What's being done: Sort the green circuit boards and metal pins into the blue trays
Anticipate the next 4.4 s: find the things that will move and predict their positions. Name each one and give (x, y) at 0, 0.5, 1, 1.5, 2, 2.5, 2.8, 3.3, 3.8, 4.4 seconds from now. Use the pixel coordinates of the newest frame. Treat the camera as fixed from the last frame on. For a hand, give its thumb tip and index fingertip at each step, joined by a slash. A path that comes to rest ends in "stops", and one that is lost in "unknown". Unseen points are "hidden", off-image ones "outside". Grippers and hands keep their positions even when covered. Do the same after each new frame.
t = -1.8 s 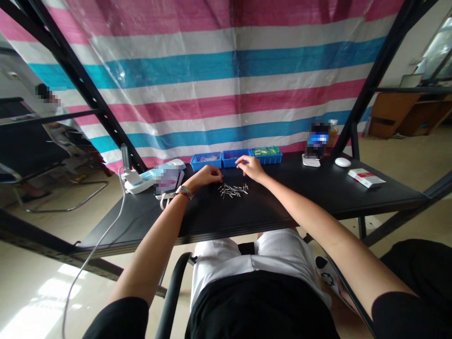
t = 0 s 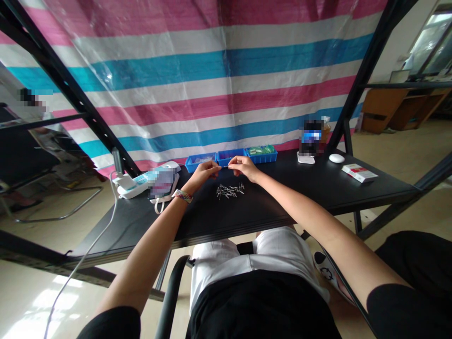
small metal pin: (225, 168) (226, 168) (235, 154) hidden hidden hidden hidden hidden hidden hidden
small metal pin: hidden hidden hidden hidden hidden (217, 181) (220, 180) (219, 175) (225, 168) (225, 169)
left hand: (223, 168)/(217, 171) (225, 172)/(219, 170) (221, 175)/(217, 178) (219, 186)/(219, 186) (218, 184)/(219, 183) (212, 181)/(216, 180) (212, 181)/(215, 180) (216, 179)/(215, 179) (222, 170)/(219, 169) (224, 171)/(219, 169)
right hand: (227, 167)/(230, 166) (228, 167)/(231, 165) (237, 154)/(238, 154) (239, 160)/(235, 161) (238, 162)/(234, 163) (238, 162)/(234, 163) (237, 163)/(234, 164) (235, 165)/(233, 167) (228, 166)/(228, 166) (229, 170)/(229, 167)

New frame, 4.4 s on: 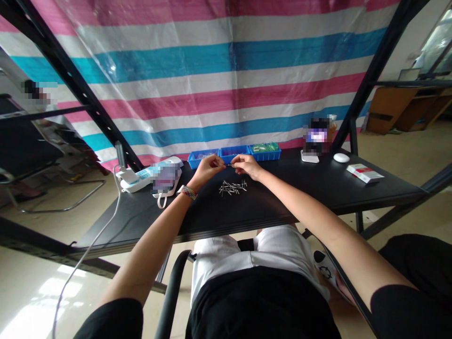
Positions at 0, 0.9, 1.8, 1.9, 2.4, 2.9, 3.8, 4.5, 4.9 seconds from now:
small metal pin: (228, 166) (229, 165) (239, 150) (241, 148) hidden hidden hidden hidden hidden
left hand: (227, 167)/(222, 166) (227, 167)/(221, 169) (224, 178)/(224, 179) (224, 179)/(225, 180) (225, 182)/(225, 180) (223, 180)/(224, 176) (228, 169)/(224, 165) (225, 162)/(218, 170) (226, 165)/(221, 166)
right hand: (232, 166)/(232, 163) (231, 164)/(233, 162) (243, 153)/(243, 153) (246, 152)/(245, 153) (246, 152)/(241, 151) (241, 160)/(236, 162) (224, 167)/(230, 171) (225, 168)/(231, 166) (229, 163)/(233, 162)

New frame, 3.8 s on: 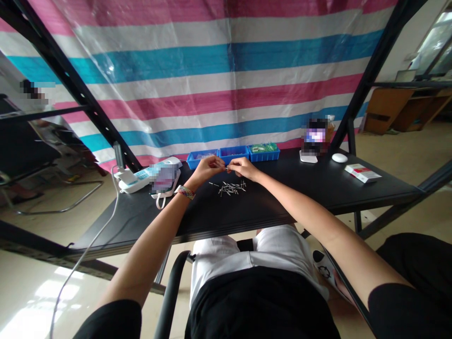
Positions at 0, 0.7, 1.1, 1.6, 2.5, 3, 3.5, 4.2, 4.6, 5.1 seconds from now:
small metal pin: (226, 168) (225, 166) (227, 164) (232, 159) hidden hidden hidden hidden hidden hidden
small metal pin: (213, 185) (213, 185) (213, 185) (213, 185) (215, 172) (224, 164) (227, 163) (225, 164) (227, 164) (230, 164)
left hand: (227, 169)/(223, 166) (224, 162)/(217, 171) (225, 165)/(220, 167) (220, 172)/(219, 173) (217, 173)/(218, 171) (224, 163)/(218, 163) (225, 165)/(220, 164) (224, 163)/(217, 170) (225, 166)/(218, 167) (226, 170)/(221, 170)
right hand: (223, 167)/(229, 171) (224, 168)/(230, 166) (228, 163)/(232, 162) (234, 158)/(237, 158) (238, 158)/(235, 159) (228, 163)/(230, 166) (229, 161)/(230, 164) (228, 166)/(229, 165) (229, 164)/(231, 163) (230, 163)/(235, 162)

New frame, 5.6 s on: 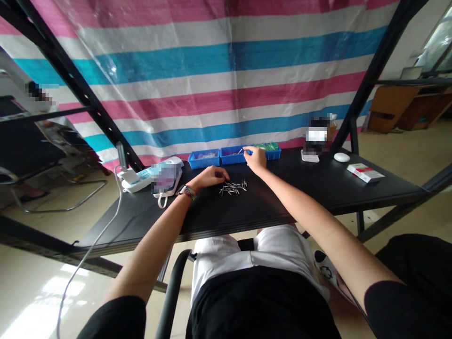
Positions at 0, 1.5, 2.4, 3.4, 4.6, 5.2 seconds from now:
left hand: (225, 182)/(228, 181) (224, 163)/(223, 163) (224, 160)/(220, 168) (227, 166)/(222, 165) (232, 178)/(231, 180) (232, 179)/(231, 180)
right hand: (247, 152)/(242, 149) (223, 165)/(229, 171) (225, 164)/(230, 164) (229, 165)/(233, 163) (241, 177)/(239, 177) (238, 182)/(237, 181)

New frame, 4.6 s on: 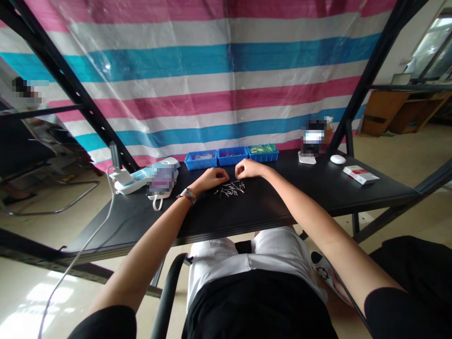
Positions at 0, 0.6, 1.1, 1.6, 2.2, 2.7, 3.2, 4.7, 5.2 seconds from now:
small metal pin: hidden (233, 182) (229, 173) (226, 168) (227, 166) (226, 167) (228, 169) hidden hidden
left hand: (229, 180)/(229, 181) (230, 180)/(229, 181) (229, 177)/(227, 177) (226, 167)/(223, 172) (224, 166)/(221, 169) (226, 167)/(220, 172) (227, 171)/(221, 172) (225, 172)/(224, 172) (225, 166)/(221, 168)
right hand: (239, 179)/(237, 179) (236, 183)/(235, 182) (231, 179)/(229, 174) (226, 168)/(229, 167) (227, 166)/(231, 166) (228, 167)/(230, 165) (230, 170)/(232, 167) (226, 170)/(230, 172) (223, 167)/(229, 168)

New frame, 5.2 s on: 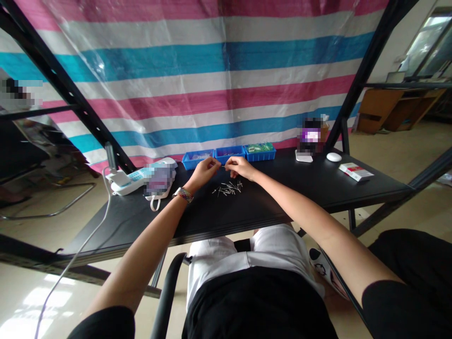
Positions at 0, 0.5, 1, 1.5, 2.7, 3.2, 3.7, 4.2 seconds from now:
small metal pin: (223, 166) (222, 165) (223, 165) (234, 154) hidden hidden hidden hidden
left hand: (223, 165)/(218, 167) (221, 162)/(214, 170) (221, 165)/(217, 166) (228, 184)/(223, 182) (225, 168)/(220, 169) (221, 160)/(216, 168) (220, 160)/(214, 170) (220, 164)/(215, 166)
right hand: (220, 166)/(227, 167) (223, 167)/(228, 164) (223, 166)/(228, 164) (238, 155)/(239, 156) (227, 163)/(229, 169) (224, 163)/(227, 165) (224, 164)/(227, 163) (225, 162)/(227, 161)

